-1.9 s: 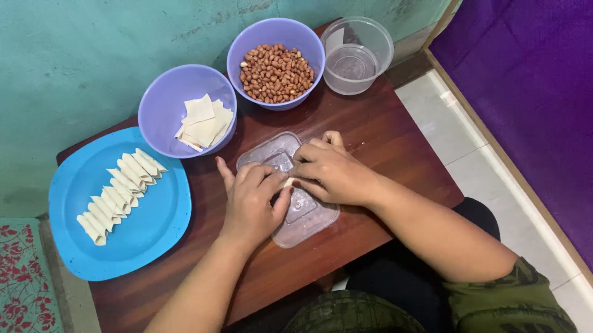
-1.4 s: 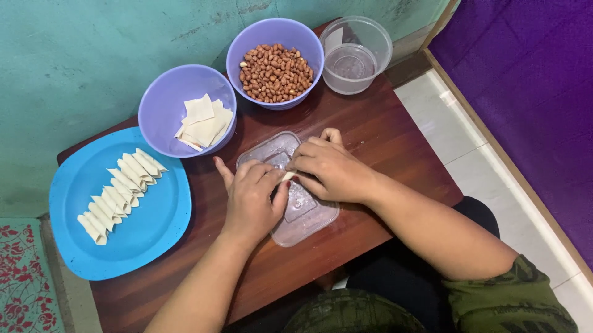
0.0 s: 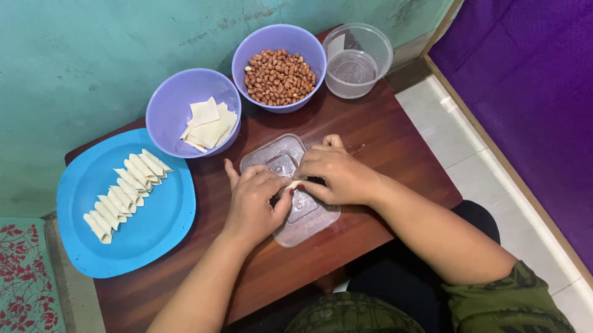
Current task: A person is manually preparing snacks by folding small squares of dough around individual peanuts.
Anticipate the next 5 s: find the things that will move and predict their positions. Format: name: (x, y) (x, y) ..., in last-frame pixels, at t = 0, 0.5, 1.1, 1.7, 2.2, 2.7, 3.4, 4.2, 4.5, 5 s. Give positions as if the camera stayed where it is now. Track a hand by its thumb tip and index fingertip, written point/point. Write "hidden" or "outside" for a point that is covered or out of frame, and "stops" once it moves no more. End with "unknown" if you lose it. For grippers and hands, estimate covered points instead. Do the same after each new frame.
rolled dough snack: (294, 185) (291, 180) (287, 175) (290, 186) (290, 179) (291, 176) (291, 185) (287, 179) (172, 174) (105, 192)
left hand: (289, 191)/(288, 184) (286, 184)/(285, 178) (286, 179)/(284, 171) (286, 191)/(286, 181) (284, 184)/(285, 179) (285, 182)/(283, 175) (286, 187)/(285, 182) (282, 185)/(277, 182) (175, 186)/(179, 175) (119, 191)/(111, 187)
right hand: (299, 185)/(301, 181) (298, 182)/(299, 177) (300, 173)/(295, 171) (300, 187)/(299, 182) (296, 181)/(295, 177) (302, 173)/(289, 164) (302, 184)/(296, 180) (297, 176)/(296, 171) stops

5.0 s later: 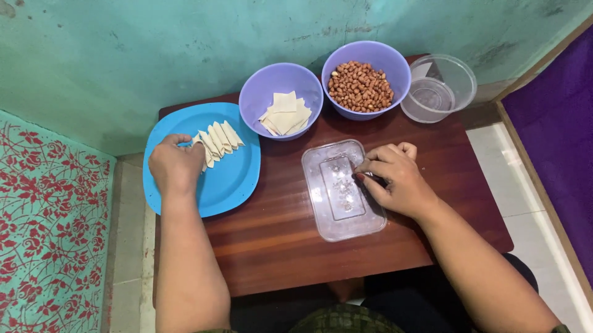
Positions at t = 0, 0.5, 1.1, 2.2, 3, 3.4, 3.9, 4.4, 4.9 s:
rolled dough snack: (185, 144) (188, 150) (192, 151) (197, 159) stops
square dough wrapper: hidden hidden hidden hidden hidden (286, 106) (338, 183) (341, 208) (337, 203)
left hand: (195, 147)/(189, 142) (192, 152)/(192, 147) (196, 153)/(195, 144) (290, 135)/(283, 122) (275, 113)/(273, 118) (271, 103)/(272, 100) (325, 179)/(331, 166) (327, 211)/(341, 203) (318, 207)/(332, 194)
right hand: (358, 175)/(359, 173) (358, 176)/(360, 173) (360, 177)/(361, 174) (364, 176)/(364, 174) (366, 174)/(367, 173) (370, 176)/(370, 174) (358, 196)/(359, 181) (366, 188)/(361, 186) (360, 190)/(357, 187)

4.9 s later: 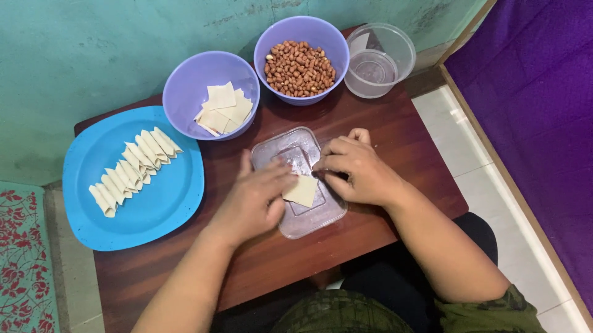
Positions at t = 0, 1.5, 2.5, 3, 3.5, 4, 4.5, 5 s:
left hand: (282, 198)/(294, 182) (286, 182)/(287, 167) (286, 181)/(289, 169) (288, 183)/(289, 171) (289, 192)/(290, 171) (287, 204)/(291, 180) (294, 203)/(300, 198) (301, 200)/(301, 197)
right hand: (322, 174)/(319, 171) (308, 200)/(296, 170) (326, 116)/(320, 109) (310, 58)/(313, 66) (319, 53)/(323, 55) (312, 198)/(310, 195) (309, 201)/(312, 203) (315, 204)/(312, 204)

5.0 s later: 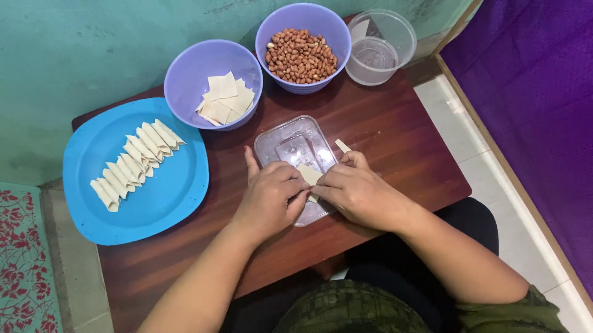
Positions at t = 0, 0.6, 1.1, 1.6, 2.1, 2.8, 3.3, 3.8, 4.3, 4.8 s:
left hand: (306, 190)/(306, 187) (304, 196)/(308, 188) (307, 195)/(306, 186) (305, 188)/(304, 187) (296, 197)/(300, 188) (295, 192)/(300, 187) (297, 194)/(299, 190) (302, 198)/(300, 188) (300, 189)/(303, 184) (307, 209)/(299, 181)
right hand: (322, 193)/(318, 194) (320, 194)/(315, 191) (325, 191)/(315, 189) (319, 192)/(314, 190) (316, 192)/(316, 188) (317, 192)/(314, 189) (314, 194)/(313, 187) (315, 189)/(315, 184) (318, 189)/(313, 183) (321, 181)/(319, 179)

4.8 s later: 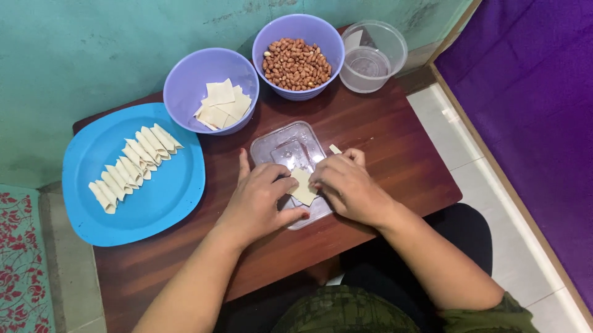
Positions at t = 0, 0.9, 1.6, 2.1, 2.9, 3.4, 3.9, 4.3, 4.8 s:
square dough wrapper: (303, 186) (300, 177) (300, 177) (305, 174) (305, 176) (301, 175) stops
left hand: (303, 213)/(295, 185) (279, 185)/(283, 181) (281, 208)/(279, 196) (307, 187)/(289, 158) (299, 200)/(301, 182) (302, 202)/(297, 183) (302, 198)/(298, 184) (302, 200)/(299, 184) (303, 201)/(302, 188)
right hand: (316, 186)/(314, 184) (329, 181)/(325, 180) (338, 167)/(336, 164) (341, 178)/(340, 177) (327, 182)/(325, 181) (327, 186)/(322, 188) (329, 191)/(322, 188) (334, 182)/(328, 179) (322, 188)/(316, 187)

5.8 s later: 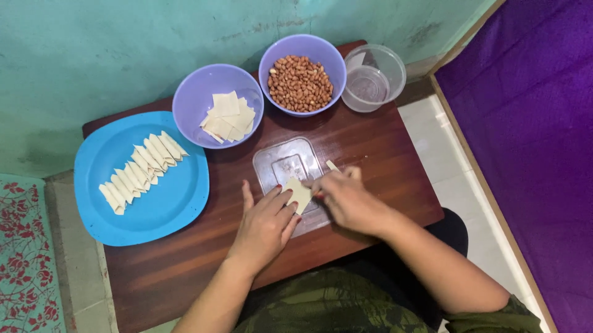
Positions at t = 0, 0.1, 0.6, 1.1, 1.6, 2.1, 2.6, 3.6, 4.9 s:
left hand: (299, 214)/(296, 204) (298, 215)/(295, 206) (300, 220)/(295, 211) (298, 218)/(294, 212) (298, 213)/(296, 207) (300, 206)/(296, 202) (297, 200)/(293, 204) (296, 212)/(294, 204) (294, 204)/(293, 199)
right hand: (324, 196)/(316, 195) (332, 187)/(326, 183) (320, 205)/(319, 202) (305, 206)/(305, 205) (303, 206)/(303, 203) (314, 212)/(305, 206) (307, 209)/(306, 204) (304, 208)/(305, 205) (305, 204)/(305, 200)

